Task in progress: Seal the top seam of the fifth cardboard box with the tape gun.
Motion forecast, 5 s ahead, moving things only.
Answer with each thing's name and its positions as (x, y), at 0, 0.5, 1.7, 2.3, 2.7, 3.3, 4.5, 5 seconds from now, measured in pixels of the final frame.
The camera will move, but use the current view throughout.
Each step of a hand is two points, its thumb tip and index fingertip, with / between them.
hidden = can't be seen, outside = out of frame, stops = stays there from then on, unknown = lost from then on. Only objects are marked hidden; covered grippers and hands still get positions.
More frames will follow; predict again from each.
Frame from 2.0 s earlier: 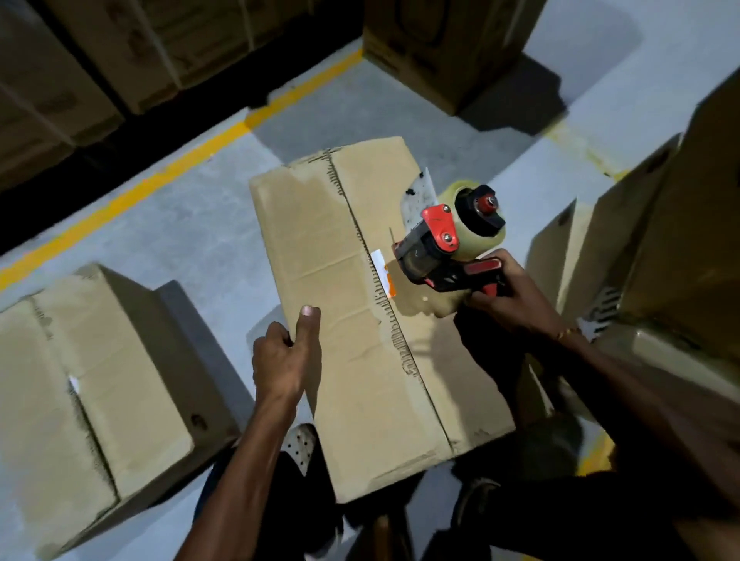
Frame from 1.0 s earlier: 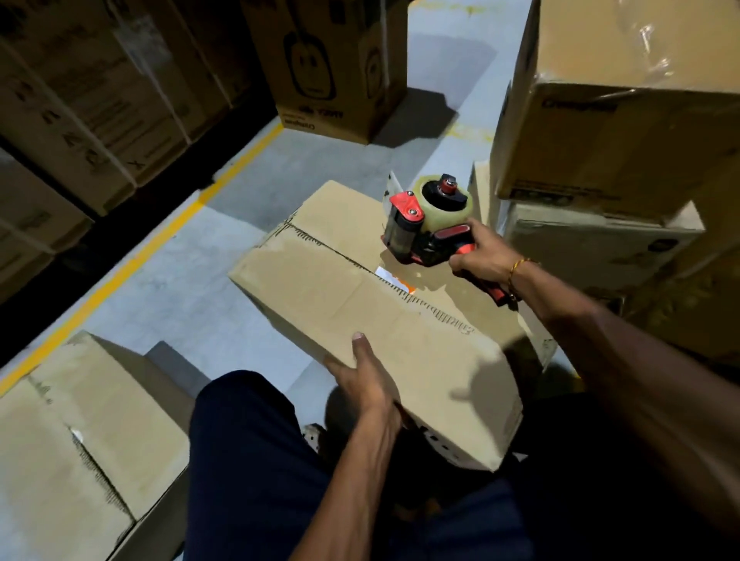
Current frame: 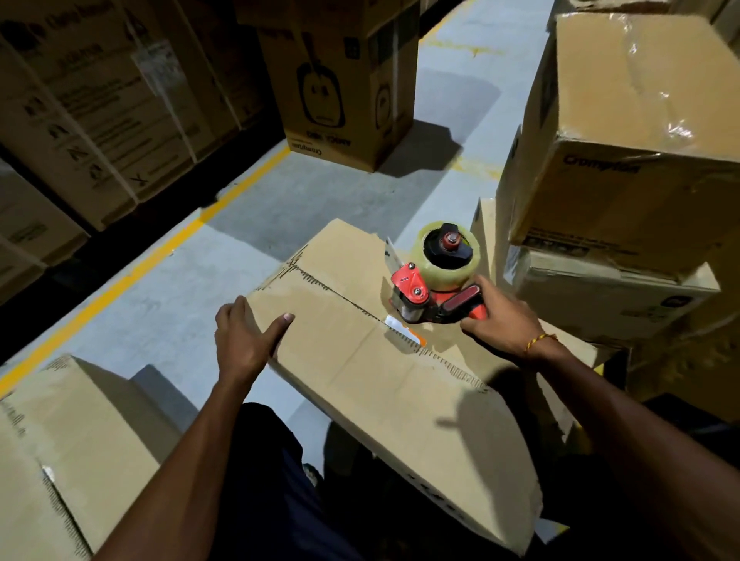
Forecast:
red and black tape gun: (437, 281) (437, 293) (340, 316) (350, 304) (353, 219) (363, 235) (344, 251) (335, 262)
tan cardboard box with white-orange label: (399, 359) (415, 371) (418, 373) (424, 371) stops
left hand: (289, 313)/(245, 300) (295, 357)/(245, 349) (263, 315)/(272, 322) (303, 292)/(327, 301) (323, 278)/(344, 309) (330, 288)/(337, 280) (325, 296)/(337, 295) (311, 242)/(328, 262)
right hand: (465, 323)/(463, 294) (459, 336)/(462, 311) (391, 345)/(366, 313) (392, 350)/(384, 296) (407, 269)/(398, 221) (415, 284)/(402, 231) (408, 297)/(386, 237) (411, 303)/(382, 243)

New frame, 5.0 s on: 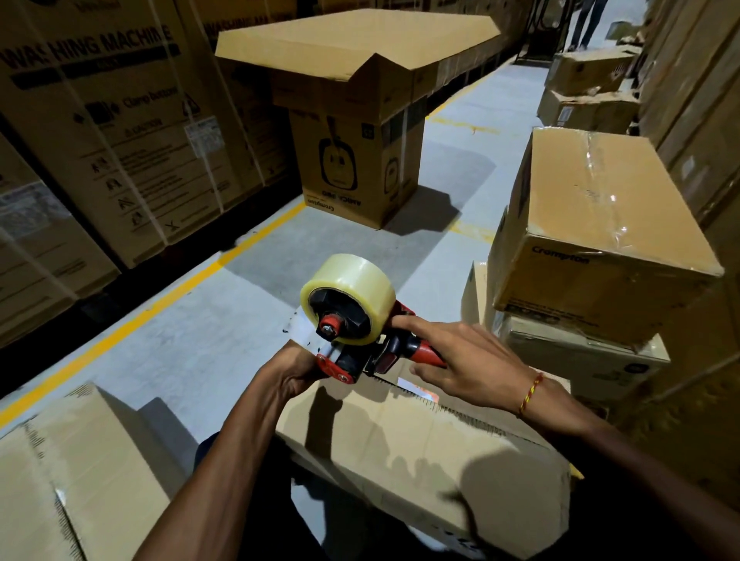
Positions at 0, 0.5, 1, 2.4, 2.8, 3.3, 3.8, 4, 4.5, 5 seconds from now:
red and black tape gun: (353, 324) (370, 333) (359, 343) (354, 348) (355, 347) (354, 349) (343, 350) (339, 349) (381, 359) (362, 341)
tan cardboard box with white-orange label: (419, 422) (419, 422) (419, 422) (415, 407) (418, 408) (414, 407) (409, 411) (407, 410) (413, 411) (390, 396)
left hand: (334, 305)/(345, 321) (291, 337)/(291, 343) (289, 335)/(294, 337) (285, 336)/(295, 336) (276, 344)/(281, 335) (297, 334)/(296, 355) (299, 355)/(292, 354) (294, 356)/(290, 354) (305, 336)/(287, 324) (315, 347)/(309, 320)
right hand: (407, 359)/(388, 312) (420, 367)/(403, 326) (401, 375)/(386, 341) (395, 381)/(379, 348) (394, 382)/(379, 349) (395, 384)/(378, 349) (389, 371)/(367, 340) (388, 369)/(364, 341) (424, 387)/(406, 355) (400, 371)/(386, 337)

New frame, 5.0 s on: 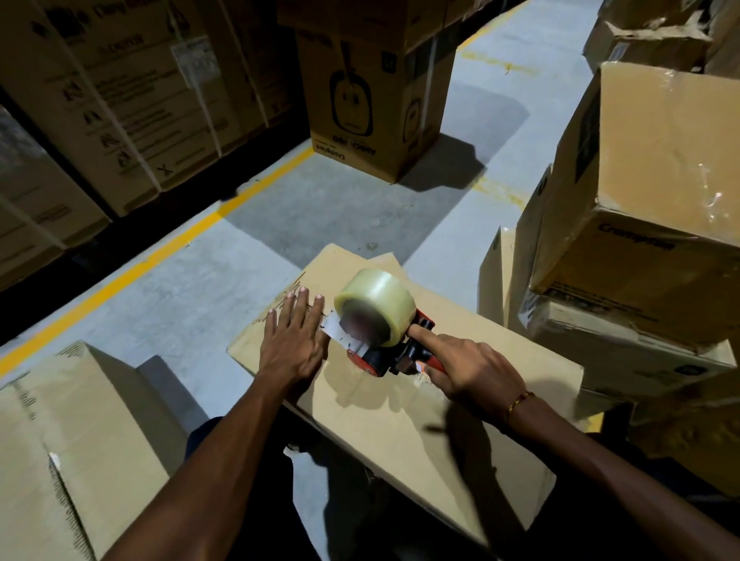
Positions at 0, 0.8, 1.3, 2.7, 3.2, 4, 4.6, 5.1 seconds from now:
red and black tape gun: (377, 327) (412, 342) (416, 345) (402, 322) (400, 323) (441, 348) (447, 354) (466, 363)
tan cardboard box with white-orange label: (402, 382) (407, 373) (409, 377) (400, 361) (404, 364) stops
left hand: (321, 326)/(315, 294) (326, 319)/(319, 291) (364, 358)/(355, 323) (360, 338)/(358, 311) (358, 338)/(357, 313) (399, 366)/(402, 340) (393, 365)/(398, 340) (422, 394)/(425, 362)
right hand: (420, 366)/(406, 324) (466, 380)/(440, 339) (467, 386)/(449, 340) (446, 364)/(430, 321) (450, 362)/(428, 325) (483, 400)/(471, 350) (508, 393)/(478, 350) (515, 417)/(497, 364)

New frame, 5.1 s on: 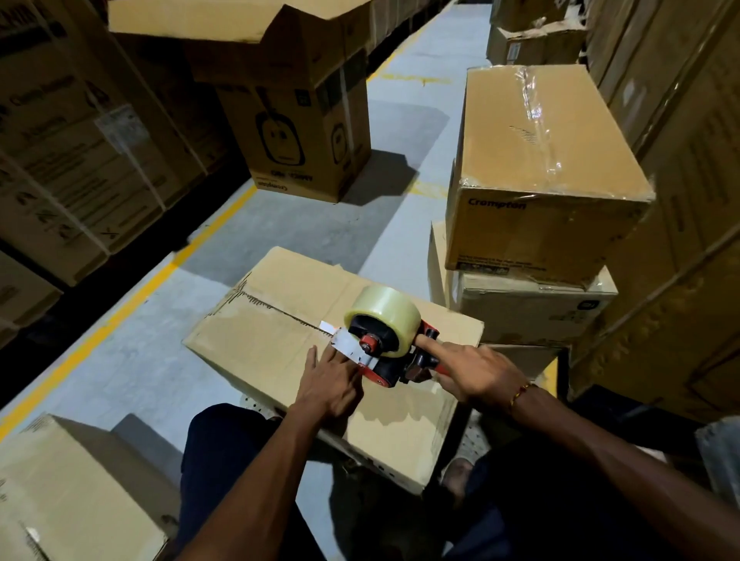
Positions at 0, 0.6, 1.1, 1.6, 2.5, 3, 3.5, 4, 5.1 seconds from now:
red and black tape gun: (385, 338) (388, 337) (378, 335) (404, 348) (391, 337) (373, 319) (413, 336) (424, 339) (363, 319)
tan cardboard box with white-orange label: (338, 350) (336, 347) (336, 350) (337, 348) (333, 340) (326, 325) (326, 323) (327, 332) (303, 300)
left hand: (358, 374)/(365, 349) (334, 328)/(311, 299) (353, 365)/(351, 343) (360, 368)/(355, 344) (368, 370)/(370, 347) (356, 349)/(361, 330) (362, 348)/(363, 326) (437, 419)/(393, 359) (351, 388)/(349, 341)
right hand: (433, 373)/(410, 332) (437, 372)/(412, 333) (429, 365)/(404, 329) (458, 377)/(432, 337) (447, 369)/(420, 332) (424, 345)/(401, 311) (475, 360)/(442, 321) (476, 373)/(456, 331) (410, 356)/(388, 315)

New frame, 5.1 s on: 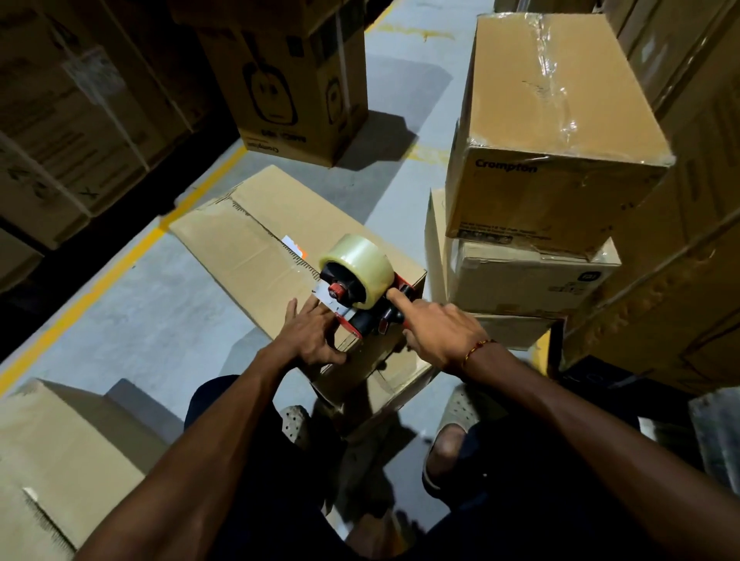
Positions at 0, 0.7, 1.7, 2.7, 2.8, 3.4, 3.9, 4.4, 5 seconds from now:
red and black tape gun: (361, 287) (377, 302) (383, 312) (403, 331) (402, 329) (448, 282) (379, 264) (340, 249) (402, 316)
tan cardboard box with white-orange label: (297, 266) (300, 268) (301, 270) (302, 268) (301, 269) (296, 268) (283, 284) (274, 278) (285, 283)
left hand: (347, 356)/(345, 309) (349, 358)/(350, 325) (323, 316)/(328, 302) (407, 273)/(401, 291) (376, 271)/(372, 293) (363, 342)/(350, 294) (330, 380)/(333, 334) (341, 370)/(337, 331) (345, 360)/(338, 341)
right hand: (409, 325)/(387, 283) (422, 338)/(402, 300) (428, 352)/(407, 309) (439, 369)/(426, 327) (440, 375)/(425, 330) (457, 336)/(460, 299) (380, 308)/(395, 279) (341, 277)/(351, 267) (347, 360)/(347, 347)

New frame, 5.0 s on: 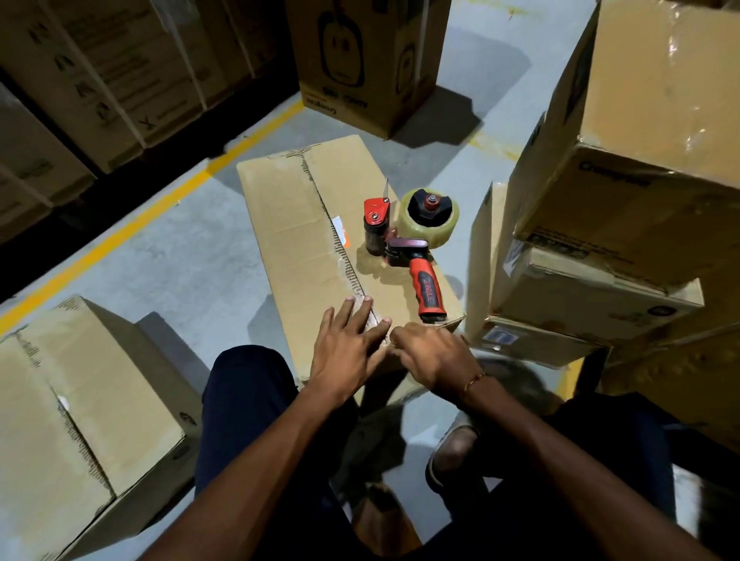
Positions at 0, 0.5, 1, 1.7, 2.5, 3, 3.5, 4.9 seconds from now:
tan cardboard box with white-orange label: (341, 254) (343, 256) (343, 255) (371, 300) (381, 328) (385, 323) (376, 319) (379, 313)
left hand: (388, 345)/(382, 323) (398, 342)/(386, 322) (328, 308)/(281, 286) (349, 366)/(295, 339) (421, 431)/(417, 392) (395, 360)/(398, 327) (349, 318)/(347, 290) (351, 236)/(349, 215)
right hand: (393, 346)/(394, 333) (412, 348)/(411, 334) (450, 312)/(460, 294) (487, 364)/(486, 356) (472, 390)/(465, 387) (398, 392)/(393, 358) (355, 332)/(373, 296) (363, 256)/(361, 246)

